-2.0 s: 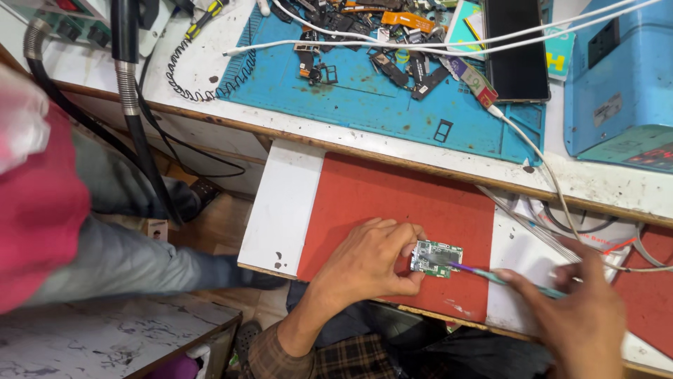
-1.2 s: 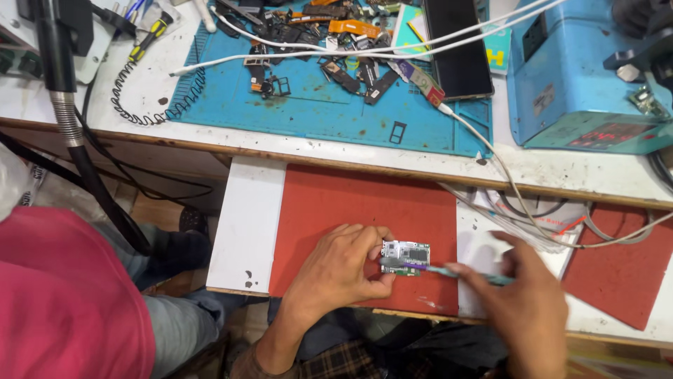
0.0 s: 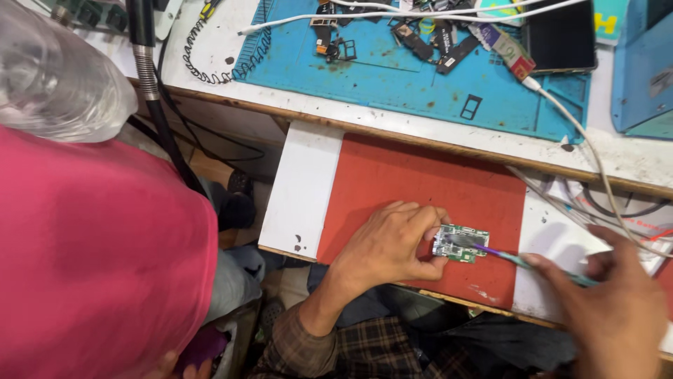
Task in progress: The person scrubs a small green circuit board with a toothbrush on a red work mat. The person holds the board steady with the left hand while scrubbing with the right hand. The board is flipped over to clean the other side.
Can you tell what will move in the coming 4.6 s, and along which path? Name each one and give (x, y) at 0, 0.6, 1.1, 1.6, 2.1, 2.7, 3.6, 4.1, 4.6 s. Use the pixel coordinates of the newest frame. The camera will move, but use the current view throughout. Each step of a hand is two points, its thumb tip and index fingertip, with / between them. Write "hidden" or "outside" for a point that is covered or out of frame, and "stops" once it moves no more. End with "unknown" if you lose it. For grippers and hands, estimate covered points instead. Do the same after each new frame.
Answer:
purple and teal toothbrush: (522, 262) (497, 262) (491, 262) (508, 256) (521, 258) (507, 254) (495, 260) (512, 265) (518, 264)
right hand: (527, 259)/(595, 234) (507, 268)/(572, 233) (500, 266)/(557, 236) (521, 262)/(584, 236) (526, 257)/(589, 235) (520, 261)/(569, 244) (507, 260)/(535, 271) (522, 262)/(552, 277) (529, 259)/(566, 276)

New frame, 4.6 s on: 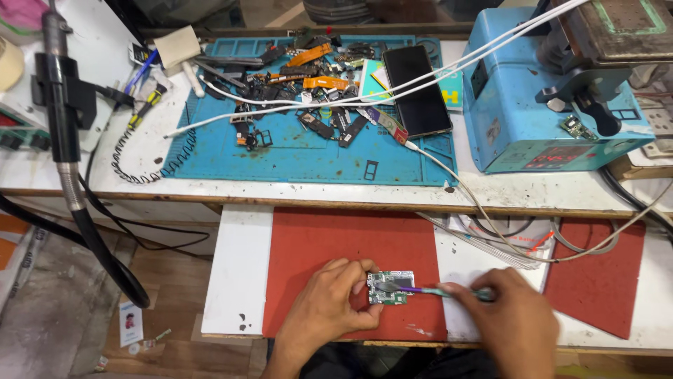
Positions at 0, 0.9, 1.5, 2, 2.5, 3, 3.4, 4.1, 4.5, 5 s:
purple and teal toothbrush: (440, 292) (414, 302) (424, 296) (423, 298) (445, 288) (447, 288) (420, 296) (444, 296) (439, 296) (451, 292)
left hand: (377, 307)/(366, 282) (377, 309)/(373, 272) (375, 308)/(375, 271) (378, 307)/(375, 272) (378, 303)/(373, 273) (374, 304)/(371, 275) (377, 305)/(375, 275) (377, 305)/(373, 273) (378, 307)/(361, 286) (373, 308)/(367, 281)
right hand: (445, 286)/(478, 292) (422, 296)/(448, 270) (429, 291)/(453, 295) (428, 292)/(454, 297) (447, 281)/(470, 288) (446, 279)/(476, 287) (431, 287)/(458, 293) (448, 285)/(475, 294) (442, 287)/(470, 296) (458, 286)/(480, 288)

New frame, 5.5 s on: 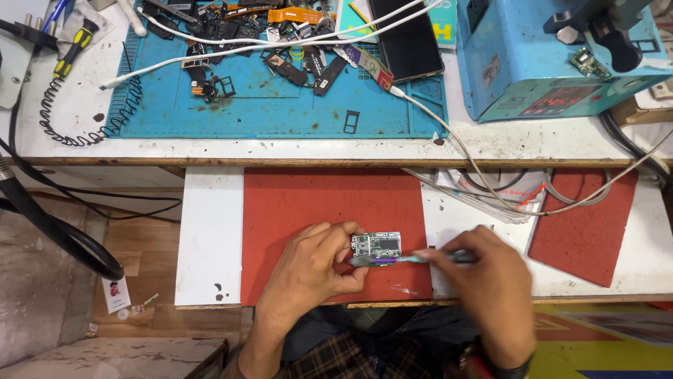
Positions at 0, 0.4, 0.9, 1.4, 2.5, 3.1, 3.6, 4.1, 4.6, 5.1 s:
purple and teal toothbrush: (417, 258) (444, 251) (410, 259) (419, 254) (438, 251) (429, 252) (403, 265) (436, 250) (441, 252) (409, 263)
left hand: (362, 269)/(345, 252) (364, 265)/(361, 236) stops
right hand: (424, 257)/(449, 256) (452, 248)/(478, 251) (421, 254)/(446, 254) (425, 250)/(454, 253) (443, 245)/(469, 246) (437, 246)/(465, 248) (413, 261)/(441, 262) (440, 246)/(472, 249) (446, 245)/(475, 251) (420, 259)/(445, 263)

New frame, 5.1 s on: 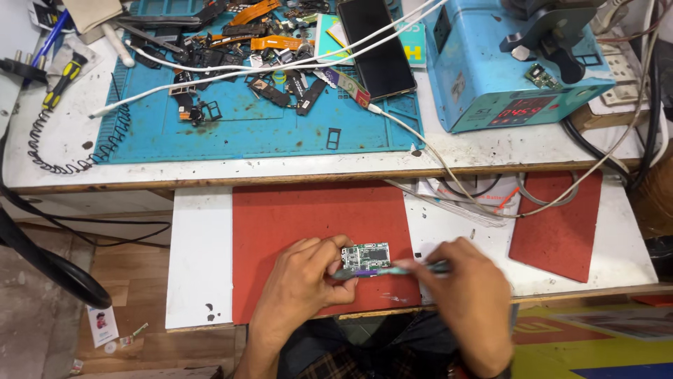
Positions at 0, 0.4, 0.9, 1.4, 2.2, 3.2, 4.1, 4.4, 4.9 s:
purple and teal toothbrush: (397, 270) (434, 252) (399, 265) (424, 258) (418, 261) (430, 252) (418, 258) (433, 251) (417, 261)
right hand: (407, 264)/(432, 267) (440, 244)/(471, 250) (405, 260)/(435, 264) (427, 251)/(455, 258) (423, 253)/(447, 256) (434, 245)/(458, 248) (421, 252)/(448, 256) (439, 246)/(461, 248) (423, 254)/(447, 257)

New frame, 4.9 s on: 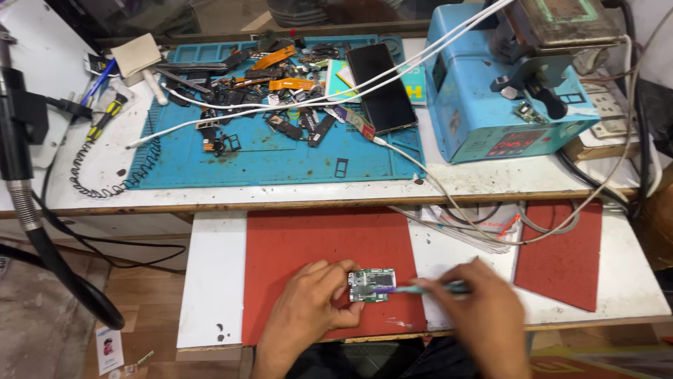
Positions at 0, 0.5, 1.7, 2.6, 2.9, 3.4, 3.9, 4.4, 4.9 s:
small green circuit board: (371, 285) (372, 286) (371, 286) (369, 286) (370, 286) (370, 286) (372, 286) (378, 275) (379, 268)
purple and teal toothbrush: (416, 288) (400, 291) (400, 292) (393, 294) (396, 294) (411, 286) (428, 280) (409, 292) (430, 283)
left hand: (358, 303)/(352, 274) (359, 304)/(351, 280) (357, 307)/(355, 277) (355, 308)/(352, 277) (356, 308)/(353, 276) (357, 306)/(354, 276) (359, 306)/(356, 274) (362, 305)/(356, 273) (382, 297)/(356, 280)
right hand: (422, 282)/(445, 285) (406, 284)/(426, 286) (407, 287)/(433, 292) (404, 292)/(426, 290) (402, 290)/(429, 293) (414, 281)/(440, 283) (432, 273)/(460, 277) (409, 284)/(440, 289) (439, 277)/(462, 274)

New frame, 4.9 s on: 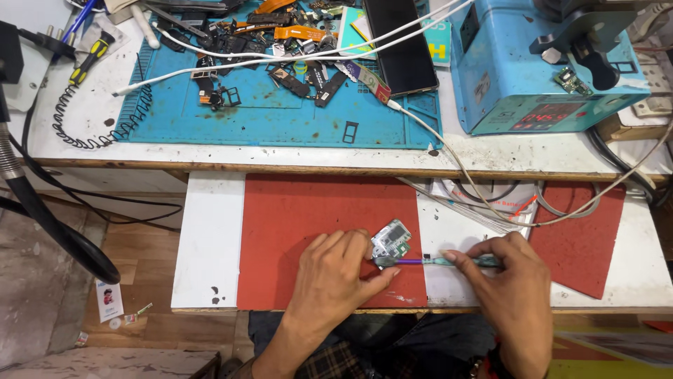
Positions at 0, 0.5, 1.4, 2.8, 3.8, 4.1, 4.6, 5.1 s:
small green circuit board: (390, 243) (385, 258) (384, 261) stops
purple and teal toothbrush: (442, 261) (435, 260) (406, 270) (422, 265) (443, 261) (429, 264) (443, 260) (439, 263)
left hand: (391, 272)/(365, 253) (377, 278)/(349, 263) (373, 280)/(364, 248) stops
right hand: (452, 256)/(476, 254) (438, 254)/(458, 255) (415, 266)/(438, 267) (432, 260)/(453, 261) (448, 256)/(473, 254) (437, 259)/(456, 257) (451, 253)/(471, 249) (447, 254)/(465, 254)

